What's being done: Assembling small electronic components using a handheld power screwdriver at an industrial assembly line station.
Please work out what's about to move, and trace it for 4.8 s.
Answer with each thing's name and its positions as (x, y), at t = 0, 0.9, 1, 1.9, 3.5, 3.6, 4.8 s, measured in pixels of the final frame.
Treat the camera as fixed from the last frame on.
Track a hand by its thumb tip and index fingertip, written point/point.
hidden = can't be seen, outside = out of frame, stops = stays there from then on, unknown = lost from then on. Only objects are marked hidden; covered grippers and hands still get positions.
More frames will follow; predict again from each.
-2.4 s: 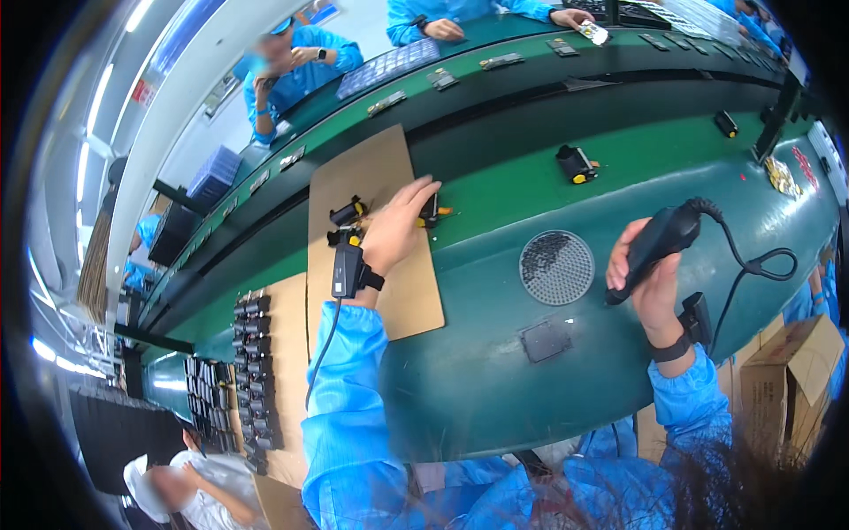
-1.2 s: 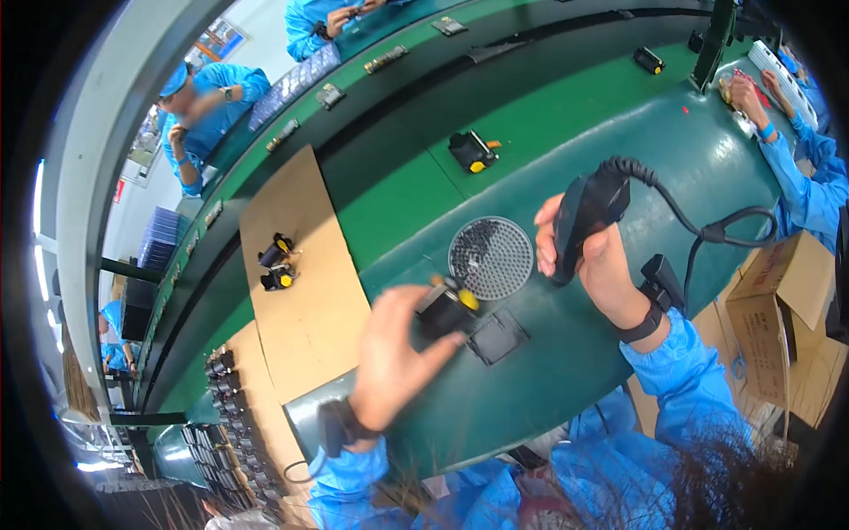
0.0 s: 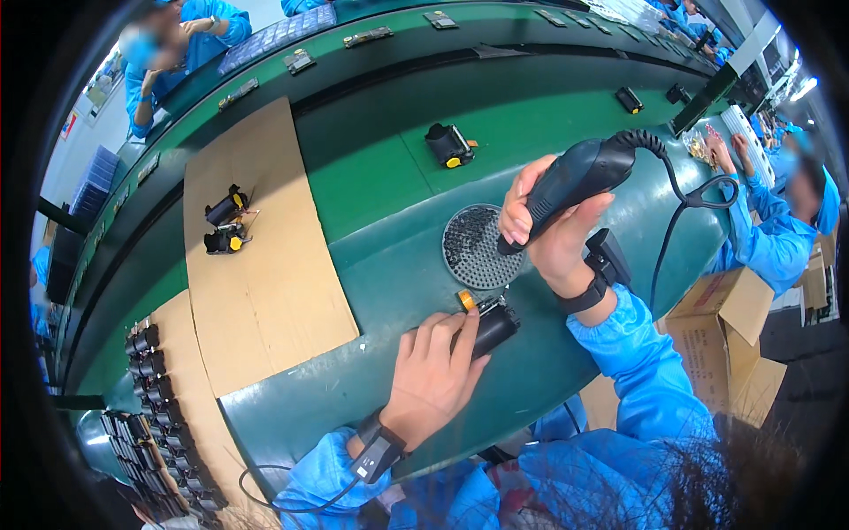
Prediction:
black electric screwdriver: (573, 183) (574, 184) (573, 188) (599, 268) (619, 289) (620, 288) (595, 279)
left hand: (479, 360)/(475, 314) (479, 360)/(475, 314) (480, 360)/(475, 314) (483, 359)/(475, 314) (479, 358)/(479, 346) (479, 358)/(479, 346) unknown
right hand: (625, 201)/(523, 191) (619, 212)/(520, 193) (617, 219)/(518, 197) (671, 309)/(544, 273) (688, 307)/(572, 305) (690, 308)/(574, 304) (673, 317)/(548, 279)

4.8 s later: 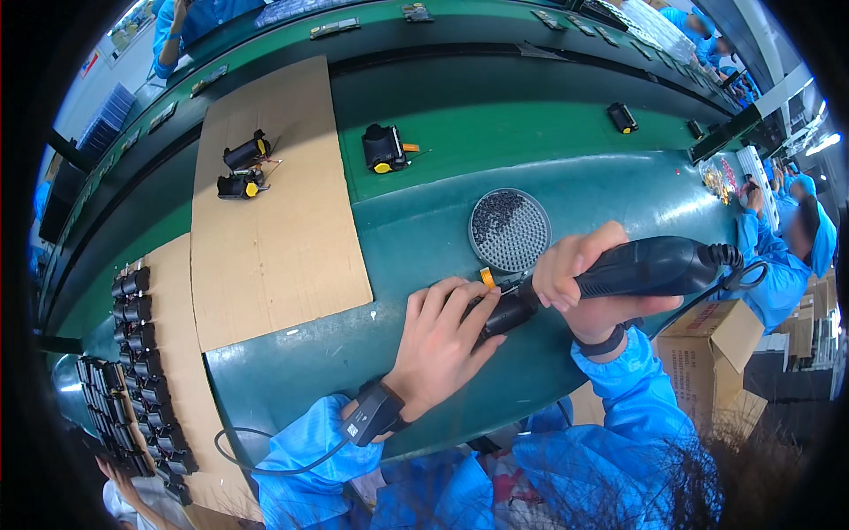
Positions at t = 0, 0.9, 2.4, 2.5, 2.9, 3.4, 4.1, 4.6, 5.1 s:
black electric screwdriver: (626, 269) (613, 261) (620, 200) (620, 198) (622, 196) (619, 275) (585, 278) (578, 277) (673, 227)
black module with yellow gear: hidden (505, 309) hidden hidden (504, 310) (497, 313) (494, 315) (494, 316) (481, 327)
right hand: (690, 315)/(584, 262) (670, 307)/(562, 262) (672, 228)/(585, 188) (670, 225)/(583, 189) (676, 224)/(588, 180) (685, 319)/(567, 267) (655, 327)/(532, 269) (635, 323)/(519, 279) (727, 241)/(664, 203)

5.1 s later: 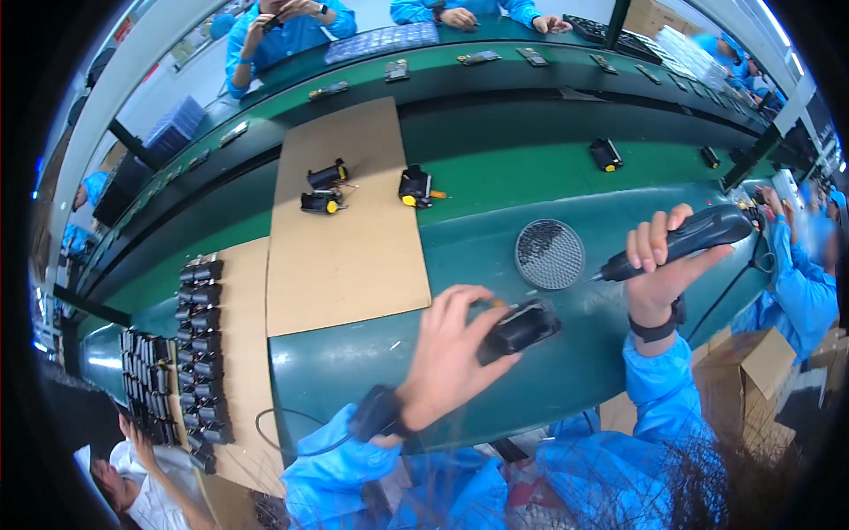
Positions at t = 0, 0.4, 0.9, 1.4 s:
black electric screwdriver: (681, 242) (669, 243) (656, 243) (668, 247)
black module with yellow gear: (519, 330) (473, 348) (225, 488) (215, 438)
left hand: (508, 359)/(502, 313) (473, 386)/(484, 351) (247, 494)/(204, 472) (237, 449)/(196, 428)
right hand: (731, 251)/(671, 222) (716, 240)/(663, 225) (700, 235)/(656, 224) (708, 238)/(663, 229)

